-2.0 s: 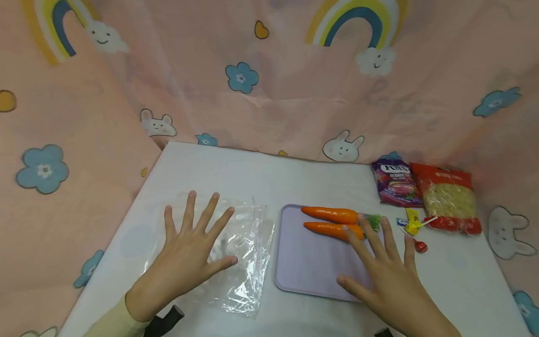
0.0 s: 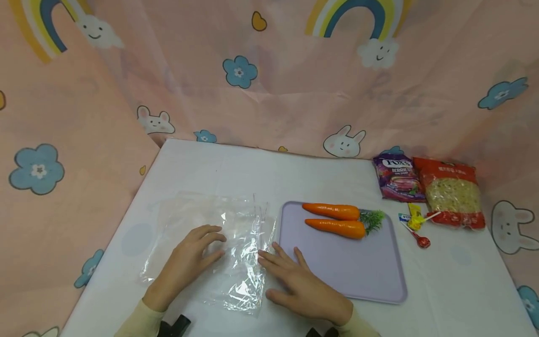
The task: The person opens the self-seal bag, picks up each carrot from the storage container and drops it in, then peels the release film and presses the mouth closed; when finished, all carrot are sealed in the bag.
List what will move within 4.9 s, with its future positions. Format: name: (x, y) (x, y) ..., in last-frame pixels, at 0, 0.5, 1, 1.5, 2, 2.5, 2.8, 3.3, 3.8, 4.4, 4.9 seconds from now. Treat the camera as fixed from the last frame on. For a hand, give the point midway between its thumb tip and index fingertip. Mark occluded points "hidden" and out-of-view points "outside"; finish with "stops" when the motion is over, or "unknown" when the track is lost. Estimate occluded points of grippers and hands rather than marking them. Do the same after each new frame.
orange carrot with green leaves: (341, 227) (340, 227) (338, 234) (337, 240) (337, 231) (323, 237) (304, 247) (272, 255) (253, 257) (250, 259) (239, 257)
right hand: (264, 276) (341, 239) (350, 242) (347, 245) (352, 237) (339, 243) (315, 252) (284, 258) (285, 255) (292, 257) (279, 257)

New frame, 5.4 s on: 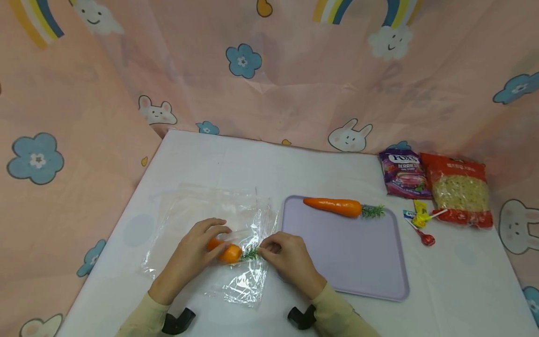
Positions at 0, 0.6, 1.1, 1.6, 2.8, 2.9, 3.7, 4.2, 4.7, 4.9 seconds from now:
orange carrot with green leaves: (224, 251) (216, 251) stops
orange carrot with green leaves: (339, 207) (339, 207) (337, 207) (334, 215) (264, 236) (256, 236) (245, 233) (235, 232) (223, 228) (218, 226)
right hand: (261, 251) (263, 250) (352, 208) (349, 219) (280, 239) (273, 240) (288, 238) (277, 235) (260, 235) (258, 234)

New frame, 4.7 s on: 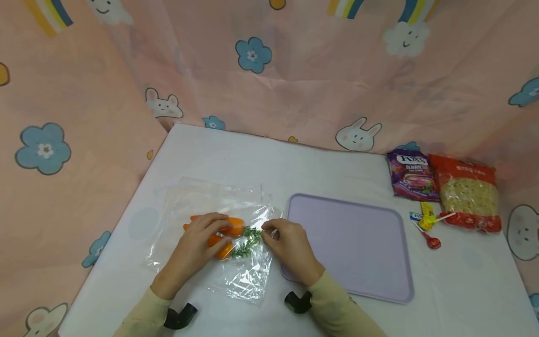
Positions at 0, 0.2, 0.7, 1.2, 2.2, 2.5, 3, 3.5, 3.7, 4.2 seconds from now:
orange carrot with green leaves: (216, 243) (216, 243) (216, 243) (216, 243) (217, 242) (230, 235) (248, 212) (256, 229) (268, 226) (269, 228)
orange carrot with green leaves: (229, 225) (223, 222) (228, 221) (228, 221) (228, 224) (235, 222) (268, 205) (281, 229) (290, 226) (287, 227)
clear self-seal plastic bag: (217, 235) (217, 235) (220, 234) (222, 234) (222, 234) (233, 229) (256, 203) (268, 209) stops
left hand: (232, 236) (232, 235) (236, 230) (244, 214) (249, 207) (245, 200) (236, 190) (228, 193) (217, 190) (223, 194)
right hand: (265, 232) (263, 231) (285, 242) (283, 266) (292, 262) (293, 261) (299, 216) (303, 216) (312, 212) (312, 209)

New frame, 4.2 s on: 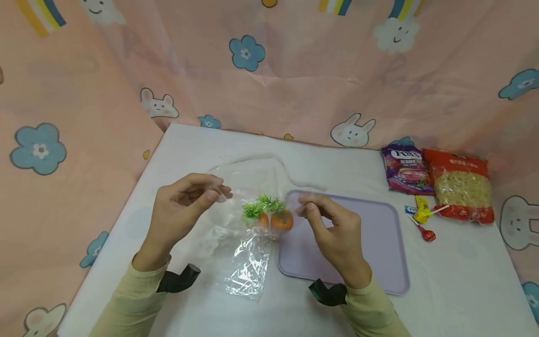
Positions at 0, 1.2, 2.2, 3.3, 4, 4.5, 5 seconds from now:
orange carrot with green leaves: (264, 223) (241, 261) (252, 258) (255, 260) stops
orange carrot with green leaves: (281, 221) (268, 259) (262, 252) (266, 256) (266, 262) stops
clear self-seal plastic bag: (261, 205) (246, 234) (246, 239) (250, 242) (242, 254) stops
thin translucent release film strip: (271, 157) (245, 174) hidden (241, 188) (240, 191) (241, 184) (247, 184)
left hand: (218, 190) (198, 204) (230, 194) (243, 193) (247, 198) (250, 196) (254, 199)
right hand: (307, 203) (293, 215) (293, 198) (244, 187) (260, 191) (267, 191) (274, 190)

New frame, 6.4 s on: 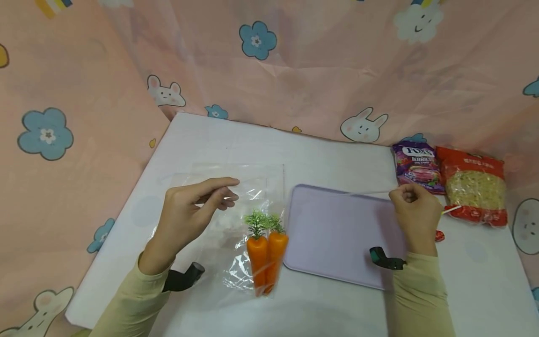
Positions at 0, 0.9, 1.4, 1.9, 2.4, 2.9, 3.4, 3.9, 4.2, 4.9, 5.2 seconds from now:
orange carrot with green leaves: (259, 258) (252, 251) (255, 253) (253, 258) (252, 252) (254, 246) stops
orange carrot with green leaves: (275, 256) (264, 247) (267, 247) (266, 249) (272, 249) (276, 247) stops
thin translucent release film strip: (371, 193) (347, 222) stops
left hand: (235, 190) (229, 192) (234, 196) (229, 193) (219, 197) (210, 191) (210, 189) (209, 191) (211, 189) stops
right hand: (402, 192) (381, 218) (328, 200) (280, 192) (292, 197) (301, 198) (301, 193) (303, 201) (304, 206) (303, 211) (307, 206)

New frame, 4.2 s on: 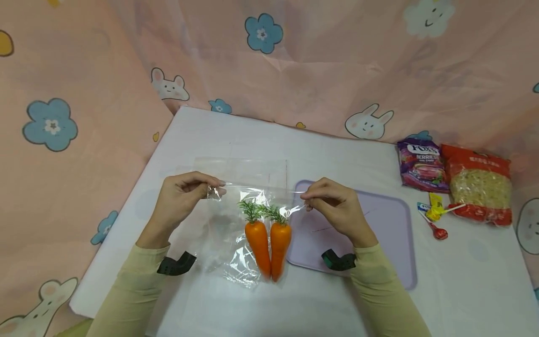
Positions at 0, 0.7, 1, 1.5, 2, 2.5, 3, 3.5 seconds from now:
orange carrot with green leaves: (280, 243) (280, 246) (281, 243) (279, 242) (276, 242) (285, 240) (279, 244) (269, 244)
clear self-seal plastic bag: (256, 229) (256, 230) (256, 228) (254, 228) (252, 228) (260, 226) (254, 233) (243, 237)
left hand: (215, 184) (220, 185) (218, 183) (217, 181) (214, 179) (231, 185) (235, 200) (227, 195)
right hand: (308, 202) (307, 207) (311, 202) (297, 197) (297, 203) (299, 196) (281, 201) (270, 202)

